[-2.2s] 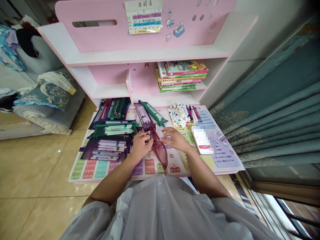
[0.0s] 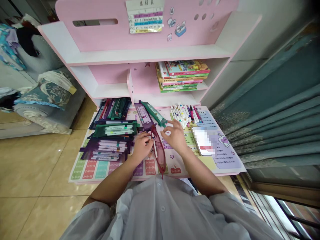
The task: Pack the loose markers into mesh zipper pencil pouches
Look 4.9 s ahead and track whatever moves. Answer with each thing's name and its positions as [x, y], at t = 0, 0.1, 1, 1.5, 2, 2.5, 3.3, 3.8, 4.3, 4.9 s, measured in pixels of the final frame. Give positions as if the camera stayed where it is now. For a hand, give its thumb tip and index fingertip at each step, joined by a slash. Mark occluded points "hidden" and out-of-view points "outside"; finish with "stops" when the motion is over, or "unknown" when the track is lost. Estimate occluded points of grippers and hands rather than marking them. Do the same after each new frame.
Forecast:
white marker with orange band: hidden hidden hidden [155, 133] [156, 140] [155, 144] [154, 143] [154, 143] [154, 143] hidden
white marker: hidden hidden hidden hidden hidden hidden hidden hidden [164, 128] [154, 143]
right hand: [161, 130]/[162, 133] [169, 121]/[169, 123] [172, 122]/[172, 124] [158, 142]/[159, 145] [158, 148]/[158, 145] [155, 140]/[157, 142] [175, 118]/[177, 117] [172, 120]/[173, 119] [168, 136]/[169, 139] [156, 151]/[158, 153]

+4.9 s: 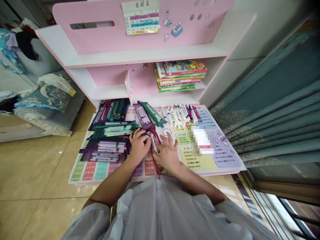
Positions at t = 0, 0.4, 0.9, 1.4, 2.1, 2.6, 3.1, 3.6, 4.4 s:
right hand: [155, 152]/[157, 153] [157, 144]/[157, 145] [165, 117]/[168, 117] [167, 120]/[168, 121] [159, 153]/[160, 156] [157, 149]/[157, 150] [173, 121]/[175, 119] [175, 121]/[177, 121] [157, 152]/[159, 155]

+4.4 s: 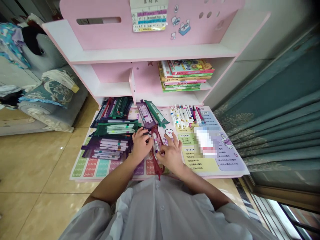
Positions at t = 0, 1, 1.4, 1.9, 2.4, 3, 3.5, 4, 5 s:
white marker with blue band: hidden hidden hidden [174, 116] [157, 142] [155, 143] [156, 144] [156, 144] hidden
white marker with pink band: hidden hidden hidden hidden hidden hidden hidden [172, 115] [158, 143]
right hand: [159, 151]/[161, 155] [174, 121]/[175, 121] [172, 121]/[174, 120] [173, 123]/[174, 125] [162, 151]/[164, 155] [157, 148]/[158, 148] [171, 121]/[174, 119] [172, 120]/[175, 119] [163, 152]/[164, 155]

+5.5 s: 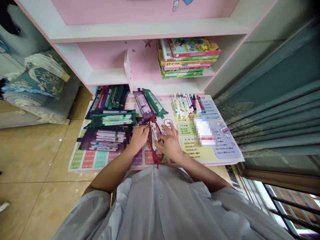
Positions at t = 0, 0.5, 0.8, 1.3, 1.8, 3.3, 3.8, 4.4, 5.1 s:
white marker with green band: hidden hidden hidden [173, 106] [164, 114] [155, 135] [155, 135] hidden hidden
white marker with teal band: hidden hidden hidden hidden hidden [167, 104] [168, 104] [162, 115] [154, 133]
right hand: [156, 141]/[159, 143] [160, 130]/[161, 130] [173, 112]/[175, 110] [175, 113]/[177, 112] [168, 124]/[169, 128] [168, 109]/[170, 109] [170, 111]/[172, 110] [166, 125]/[167, 128] [156, 140]/[157, 141]

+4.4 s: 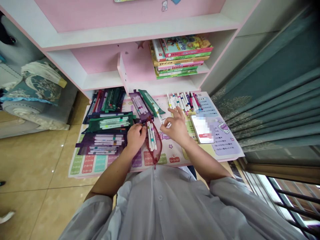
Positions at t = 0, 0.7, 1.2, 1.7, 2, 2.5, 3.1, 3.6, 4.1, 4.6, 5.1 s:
white marker with teal band: [158, 115] [152, 134] [153, 136] hidden hidden hidden hidden hidden hidden hidden hidden
white marker: hidden hidden hidden hidden hidden [171, 106] [154, 128] [151, 132] hidden hidden hidden
white marker with yellow cap: [169, 101] [169, 101] [169, 101] [169, 101] [169, 101] [169, 101] [169, 101] [169, 101] [169, 101] [165, 102] [162, 109]
right hand: [163, 126]/[164, 129] [155, 141]/[156, 142] [164, 118]/[165, 120] [171, 113]/[174, 111] [172, 112]/[176, 109] [172, 113]/[174, 112] [157, 137]/[159, 140] [152, 140]/[153, 140] [160, 117]/[162, 117] [167, 108]/[169, 107] [166, 117]/[167, 121]

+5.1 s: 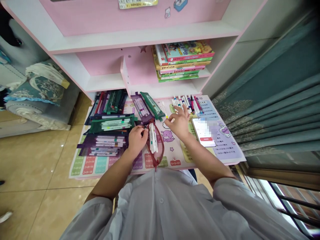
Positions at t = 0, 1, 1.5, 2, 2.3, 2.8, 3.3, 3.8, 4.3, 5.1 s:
white marker with yellow cap: [164, 111] [154, 136] [154, 138] [154, 138] [154, 138] [154, 138] hidden hidden hidden hidden
white marker with red tip: hidden hidden hidden hidden [174, 106] [164, 115] [155, 137] [155, 134] [155, 137] hidden
right hand: [167, 120]/[168, 123] [154, 145]/[155, 147] [166, 118]/[168, 119] [175, 114]/[178, 112] [176, 114]/[178, 112] [168, 123]/[169, 127] [159, 146]/[160, 149] [156, 138]/[159, 140] [176, 114]/[177, 114] [177, 114]/[178, 114]

